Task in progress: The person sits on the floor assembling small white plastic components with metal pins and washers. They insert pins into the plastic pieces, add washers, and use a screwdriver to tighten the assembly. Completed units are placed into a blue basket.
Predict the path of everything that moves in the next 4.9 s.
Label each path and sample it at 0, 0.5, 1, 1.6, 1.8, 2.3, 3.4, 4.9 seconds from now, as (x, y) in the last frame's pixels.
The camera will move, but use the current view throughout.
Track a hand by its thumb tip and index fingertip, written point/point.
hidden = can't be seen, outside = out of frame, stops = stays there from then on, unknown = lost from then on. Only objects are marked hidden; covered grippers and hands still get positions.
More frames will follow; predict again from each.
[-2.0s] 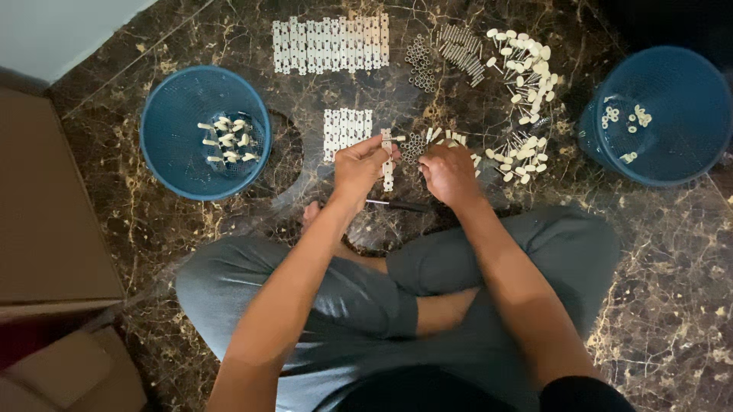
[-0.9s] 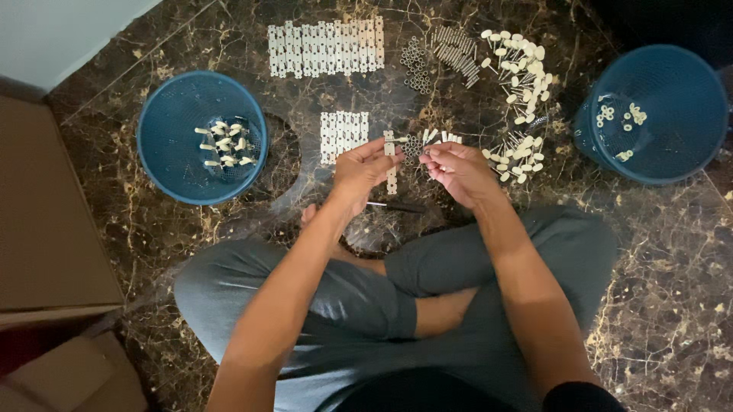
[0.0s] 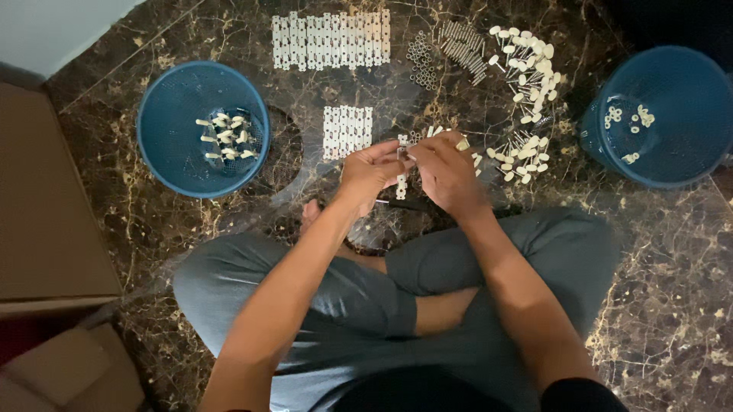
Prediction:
left hand: (406, 166)/(396, 142) (407, 169)/(400, 146) (410, 167)/(403, 144) (407, 160)/(400, 141) (406, 159)/(400, 142) (407, 157)/(398, 138) (403, 151)/(398, 135) (393, 144)/(398, 134)
right hand: (416, 162)/(405, 155) (410, 152)/(409, 149) (411, 152)/(405, 147) (418, 151)/(411, 144) (418, 154)/(409, 147) (413, 154)/(409, 145) (425, 156)/(405, 145) (439, 139)/(428, 134)

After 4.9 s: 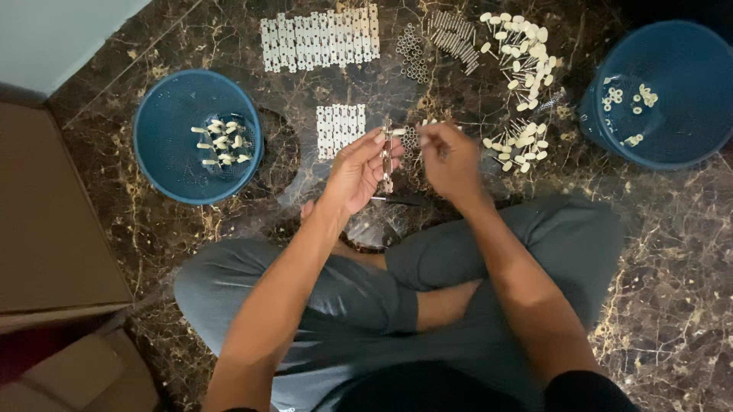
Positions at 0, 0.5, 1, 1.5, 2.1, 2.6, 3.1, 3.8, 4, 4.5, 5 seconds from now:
perforated metal strip with white-capped pin: (387, 156) (377, 149) (379, 149) (381, 149) (385, 142) stops
black-handled screwdriver: (397, 200) (387, 197) (445, 157) (410, 146) (413, 148) (414, 150) (412, 154) stops
left hand: (383, 139)/(388, 129) (372, 134)/(371, 123) (372, 136)/(372, 123) (387, 144)/(375, 124) (389, 149)/(377, 128) stops
right hand: (429, 131)/(418, 127) (395, 197)/(384, 183) (445, 183)/(442, 171) (422, 158)/(417, 141) (422, 156)/(416, 142) (419, 159)/(418, 145) (417, 158)/(418, 149) (415, 168)/(423, 155) (425, 161)/(423, 163) (426, 157)/(425, 156) (426, 158)/(420, 156)

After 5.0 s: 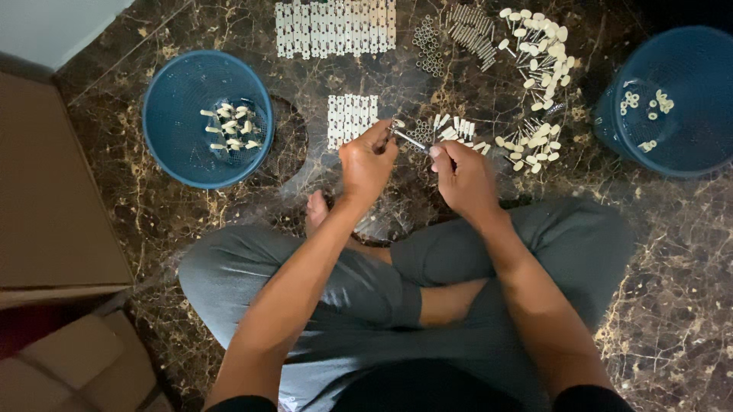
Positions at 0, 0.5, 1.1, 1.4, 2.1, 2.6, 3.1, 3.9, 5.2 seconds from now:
left hand: (392, 141)/(389, 121) (394, 142)/(388, 121) (395, 142)/(390, 121) (395, 142)/(391, 120) (392, 142)/(387, 122) (393, 141)/(388, 121) (394, 143)/(389, 124) (394, 143)/(391, 119) (391, 138)/(373, 112)

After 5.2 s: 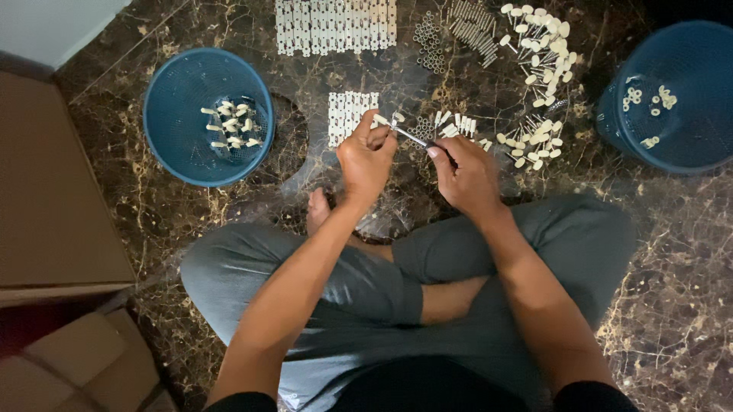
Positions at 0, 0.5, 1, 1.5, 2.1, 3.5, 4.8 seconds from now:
perforated metal strip with white-capped pin: (392, 127) (393, 127) (397, 130) (395, 131) (396, 131) (414, 155) (411, 159)
black-handled screwdriver: (427, 144) (427, 146) (430, 151) (431, 151) (431, 151) (457, 134) (442, 152)
left hand: (392, 135)/(373, 109) (388, 136)/(372, 112) (390, 136)/(377, 116) (391, 139)/(376, 118) (392, 137)/(378, 117) (416, 148)/(410, 130) (419, 150)/(418, 134)
right hand: (430, 154)/(434, 149) (429, 152)/(432, 150) (438, 149)/(432, 164) (436, 150)/(434, 159) (438, 149)/(434, 154) (438, 137)/(437, 125) (427, 148)/(422, 139)

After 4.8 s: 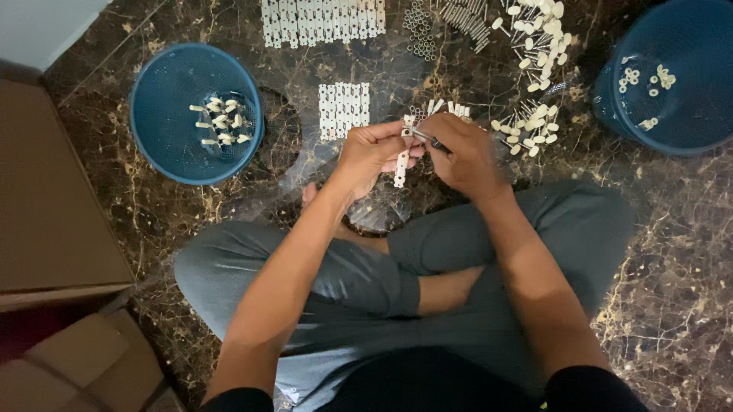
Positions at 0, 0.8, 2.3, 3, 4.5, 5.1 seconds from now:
perforated metal strip with white-capped pin: (404, 151) (403, 146) (402, 150) (400, 152) (378, 118) (366, 107)
black-handled screwdriver: (435, 143) (445, 120) (449, 123) (432, 145) (442, 123) (387, 183)
left hand: (412, 141)/(411, 125) (407, 141)/(405, 121) (407, 142)/(405, 125) (406, 142)/(406, 127) (384, 124)/(377, 90) (368, 109)/(349, 84)
right hand: (419, 139)/(414, 130) (433, 123)/(426, 137) (431, 125)/(426, 140) (419, 139)/(423, 134) (444, 127)/(431, 126) (392, 189)/(389, 182)

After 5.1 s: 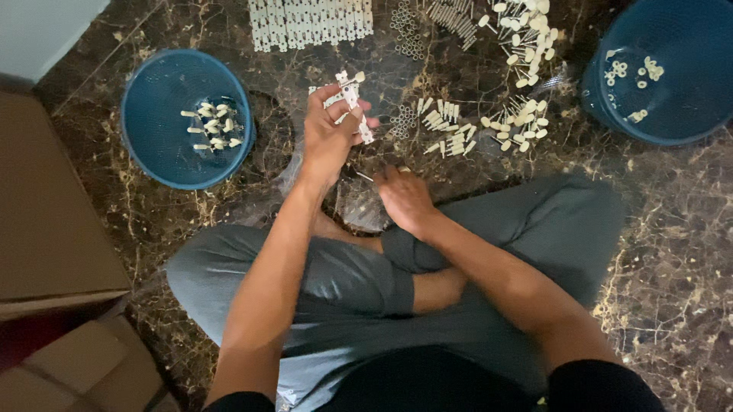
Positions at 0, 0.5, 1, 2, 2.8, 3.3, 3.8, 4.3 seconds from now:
perforated metal strip with white-capped pin: (354, 108) (363, 118) (373, 125) (371, 123) (384, 130) (387, 135) stops
left hand: (355, 110)/(336, 85) (363, 115)/(361, 105) (370, 121)/(376, 113) (373, 130)/(378, 113) (382, 137)/(386, 122) (391, 141)/(392, 123) stops
right hand: (385, 189)/(381, 182) (387, 175)/(399, 167) (500, 124)/(511, 126) (508, 129)/(514, 131) (413, 133)/(407, 118) (403, 137)/(403, 126) stops

